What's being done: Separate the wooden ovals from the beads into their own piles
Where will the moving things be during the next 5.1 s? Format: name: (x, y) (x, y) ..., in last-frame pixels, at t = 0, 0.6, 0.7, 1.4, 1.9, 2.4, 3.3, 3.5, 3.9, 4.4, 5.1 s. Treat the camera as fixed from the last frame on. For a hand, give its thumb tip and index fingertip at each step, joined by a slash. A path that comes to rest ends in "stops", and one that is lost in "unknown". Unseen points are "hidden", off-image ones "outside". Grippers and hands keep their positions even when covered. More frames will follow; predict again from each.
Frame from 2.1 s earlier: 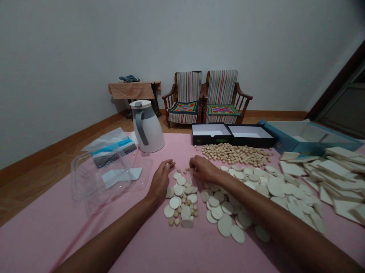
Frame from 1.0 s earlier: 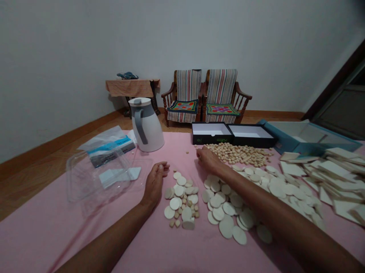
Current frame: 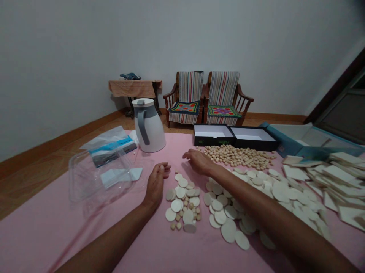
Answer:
small wooden oval: hidden hidden hidden (193, 184) (193, 184) (193, 184) (193, 184) (192, 182) (221, 187) hidden hidden
left hand: (163, 166)/(168, 164) (164, 166)/(169, 165) (164, 166)/(169, 165) (165, 166)/(170, 165) (165, 166)/(170, 166) (166, 166)/(170, 165) (172, 170)/(175, 170) (178, 176)/(178, 173) (185, 187)/(185, 177) (185, 187)/(186, 184) (177, 181)/(186, 179)
right hand: (192, 159)/(186, 159) (200, 162)/(195, 160) (195, 170)/(190, 166) (222, 187)/(212, 182) (195, 196)/(191, 196) (221, 181)/(218, 185) (207, 182)/(196, 176) (196, 187)/(188, 184) (223, 191)/(215, 183) (243, 180)/(236, 175) (240, 181)/(233, 178)

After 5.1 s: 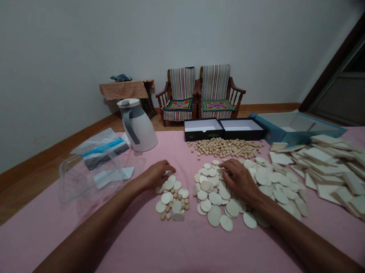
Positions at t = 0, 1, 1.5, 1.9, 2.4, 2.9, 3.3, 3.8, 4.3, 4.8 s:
large wooden oval: (178, 216) (178, 216) (178, 216) (179, 226) (178, 230) stops
wooden bead: hidden hidden hidden hidden hidden hidden hidden (174, 185) (177, 155) (177, 155)
left hand: (167, 176)/(176, 174) (178, 184)/(183, 176) (179, 204)/(191, 206) (186, 212)/(192, 207) (180, 188)/(182, 180) (163, 171)/(165, 170) (163, 170)/(165, 171) stops
right hand: (225, 171)/(219, 168) (223, 172)/(219, 170) (224, 172)/(219, 170) (223, 173)/(219, 171) (223, 173)/(218, 171) (187, 187)/(182, 187) (196, 166)/(190, 165) (181, 191)/(177, 191) (198, 155)/(194, 154) (182, 180)/(178, 177)

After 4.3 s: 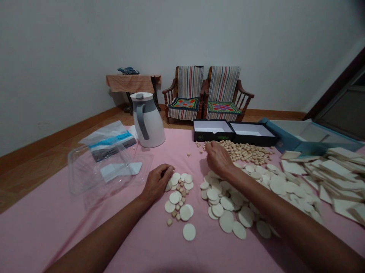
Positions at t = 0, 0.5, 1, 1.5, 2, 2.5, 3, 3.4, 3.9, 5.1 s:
small wooden oval: (189, 185) (189, 185) (189, 185) (189, 185) (189, 185) (189, 185) (189, 185) (189, 185) (207, 181) hidden
left hand: (174, 168)/(175, 171) (174, 169)/(175, 172) (174, 168)/(176, 172) (173, 168)/(175, 172) (173, 169)/(175, 172) (174, 169)/(175, 172) (171, 166)/(174, 171) (160, 159)/(164, 160) (162, 160)/(166, 162) (155, 158)/(162, 159)
right hand: (211, 156)/(205, 154) (193, 180)/(188, 177) (203, 187)/(195, 186) (205, 165)/(201, 163) (182, 184)/(178, 181) (200, 164)/(194, 159) (182, 184)/(177, 182) (197, 172)/(192, 169) (212, 184)/(205, 180) (205, 178)/(199, 178)

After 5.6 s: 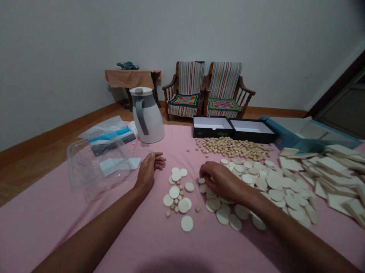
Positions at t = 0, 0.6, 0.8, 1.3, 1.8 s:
pale wooden oval: (188, 203) (192, 196) (221, 172) hidden hidden
left hand: (155, 153)/(162, 154) (156, 153)/(162, 155) (158, 153)/(164, 155) (162, 155)/(168, 158) (163, 156)/(169, 160)
right hand: (207, 179)/(200, 180) (201, 199)/(195, 196) (226, 184)/(217, 179) (204, 200)/(200, 202) (191, 226)/(190, 218)

